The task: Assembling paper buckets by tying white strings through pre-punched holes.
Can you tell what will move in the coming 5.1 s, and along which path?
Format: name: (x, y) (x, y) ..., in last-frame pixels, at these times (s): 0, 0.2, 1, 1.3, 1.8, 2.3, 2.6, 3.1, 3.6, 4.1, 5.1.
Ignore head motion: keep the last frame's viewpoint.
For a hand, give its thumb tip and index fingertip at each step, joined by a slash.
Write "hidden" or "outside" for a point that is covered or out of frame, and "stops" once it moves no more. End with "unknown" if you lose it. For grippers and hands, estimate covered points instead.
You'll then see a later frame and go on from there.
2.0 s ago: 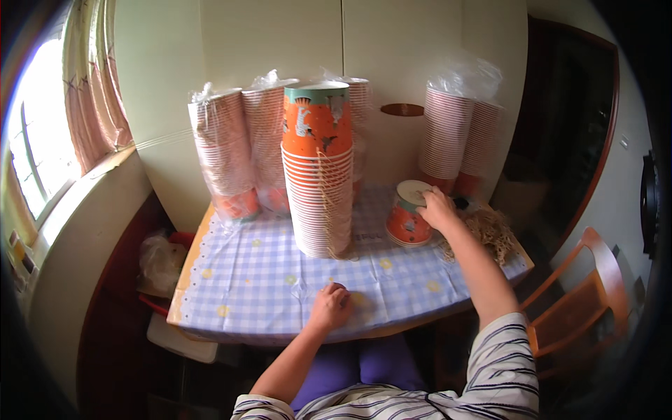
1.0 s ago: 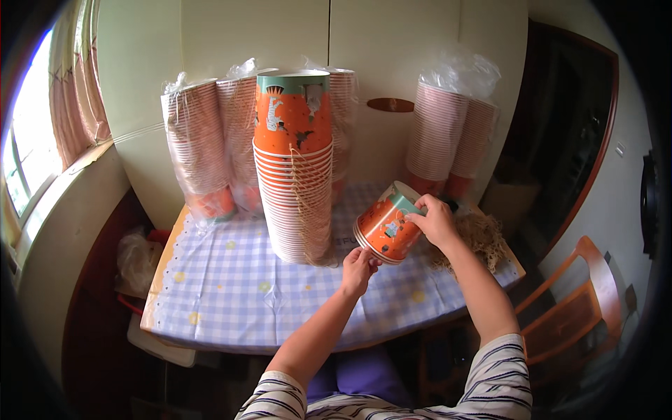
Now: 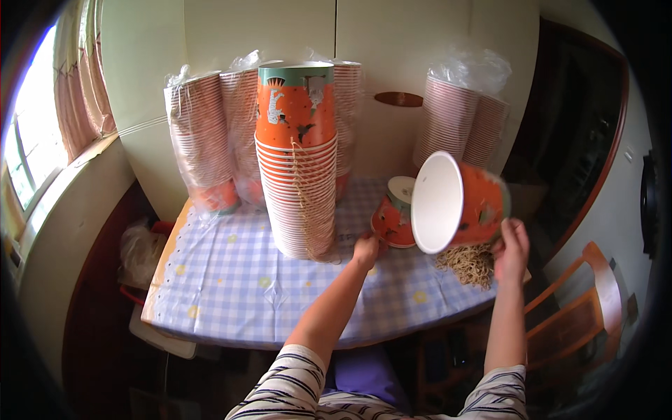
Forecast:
orange paper bucket: (460, 204) (417, 244) (440, 251) (432, 250) (378, 265) (366, 268) (361, 267) (362, 268) (367, 272) (362, 276) (367, 278)
left hand: (379, 232)/(381, 232) (370, 244)/(374, 242) (385, 257)/(362, 235) (331, 363)/(322, 330) (283, 371)/(272, 376) (303, 270)/(282, 251) (306, 283)/(289, 260) (269, 377)/(262, 377) (304, 315)/(295, 320) (344, 248)/(341, 226) (364, 232)/(345, 240)
right hand: (505, 220)/(505, 223) (461, 261)/(460, 262) (470, 270)/(468, 273) (466, 264)/(463, 265) (414, 285)/(414, 292) (398, 296)/(392, 300) (394, 296)/(386, 302) (393, 300)/(385, 304) (419, 264)/(415, 264) (389, 251)/(386, 244) (400, 250)/(391, 245)

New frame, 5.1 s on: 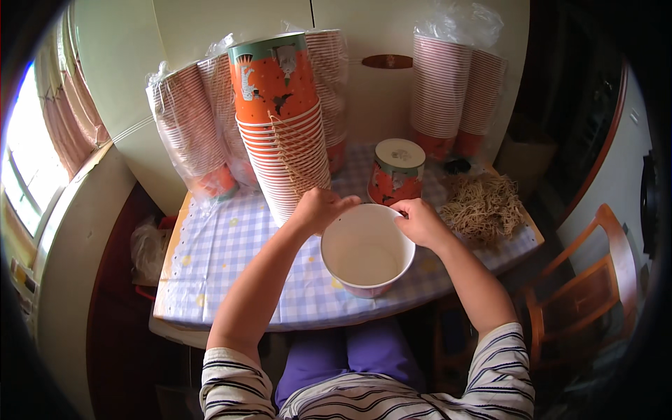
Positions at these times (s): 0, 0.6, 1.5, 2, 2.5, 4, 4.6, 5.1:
orange paper bucket: (368, 250) (368, 256) (371, 256) (371, 256) (369, 256) (382, 249) (396, 237) (397, 239)
left hand: (357, 202)/(339, 213) (347, 201)/(338, 214) (358, 227)/(352, 217) (338, 200)/(336, 207) (350, 238)/(346, 218) (319, 229)/(329, 215) (323, 223)/(321, 235) (324, 219)/(326, 219)
right hand: (398, 218)/(388, 213) (400, 224)/(390, 219) (402, 224)/(392, 216) (404, 225)/(394, 220) (401, 224)/(390, 218) (421, 219)/(419, 210) (443, 216)/(442, 198) (447, 221)/(444, 201)

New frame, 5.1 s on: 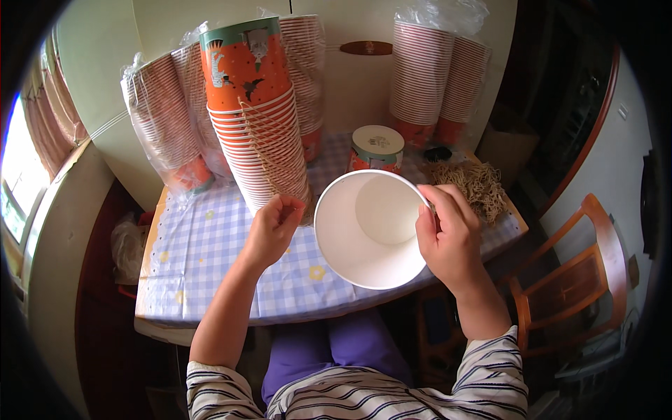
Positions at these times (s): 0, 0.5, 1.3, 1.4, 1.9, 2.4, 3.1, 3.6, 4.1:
orange paper bucket: (373, 229) (362, 225) (347, 230) stops
piece of pale string: hidden hidden hidden hidden (425, 188) (460, 131) (373, 290) (339, 307) (338, 308)
left hand: (299, 209)/(301, 209) (297, 229)/(299, 220) (287, 266)/(288, 263) (288, 265)/(291, 261) (297, 272)/(299, 267) (297, 272)/(299, 267) (334, 303)/(341, 303) (338, 305)/(349, 311) (338, 311)/(346, 314)
right hand: (427, 209)/(423, 188) (400, 200)/(397, 193) (439, 212)/(440, 211) (435, 213)/(436, 211) (422, 203)/(421, 201) (476, 64)/(473, 65) (363, 297)/(351, 279) (353, 312)/(332, 298) (350, 314)/(336, 303)

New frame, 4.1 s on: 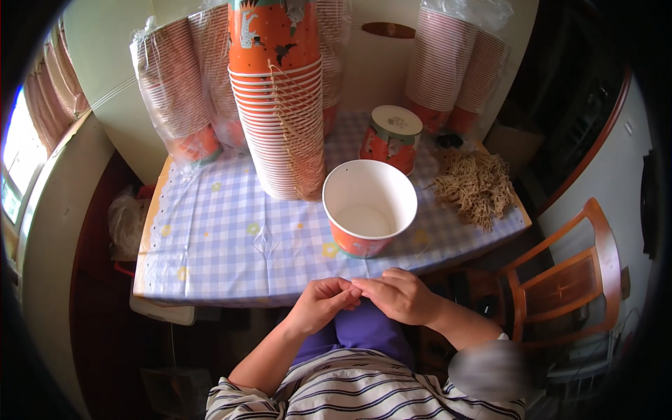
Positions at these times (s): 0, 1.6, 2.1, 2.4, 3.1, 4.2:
orange paper bucket: (369, 207) (369, 207) (369, 207) (369, 207) (368, 205) (359, 227)
piece of pale string: (355, 287) (404, 280) (487, 135) (511, 95) (447, 128) (407, 196)
left hand: (354, 289)/(360, 293) (344, 309)/(344, 307) (307, 250)/(303, 254) (295, 207)/(295, 208) (331, 181)/(329, 171) (310, 203)/(313, 200)
right hand: (368, 293)/(357, 280) (359, 324)/(359, 318) (492, 76)/(490, 76) outside (444, 63)/(443, 67) (331, 202)/(333, 201)

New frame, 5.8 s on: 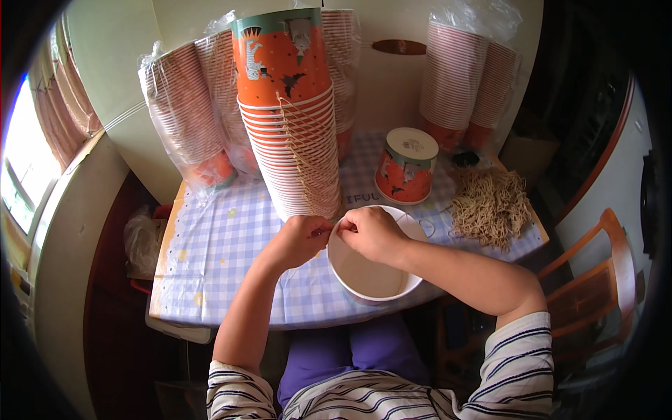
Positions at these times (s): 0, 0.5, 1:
piece of pale string: (424, 225) (351, 275) (343, 283)
left hand: (330, 235)/(332, 233) (312, 251)/(317, 254) (325, 280)/(329, 284)
right hand: (342, 231)/(344, 231) (367, 319)/(363, 308) (339, 316)/(336, 314)

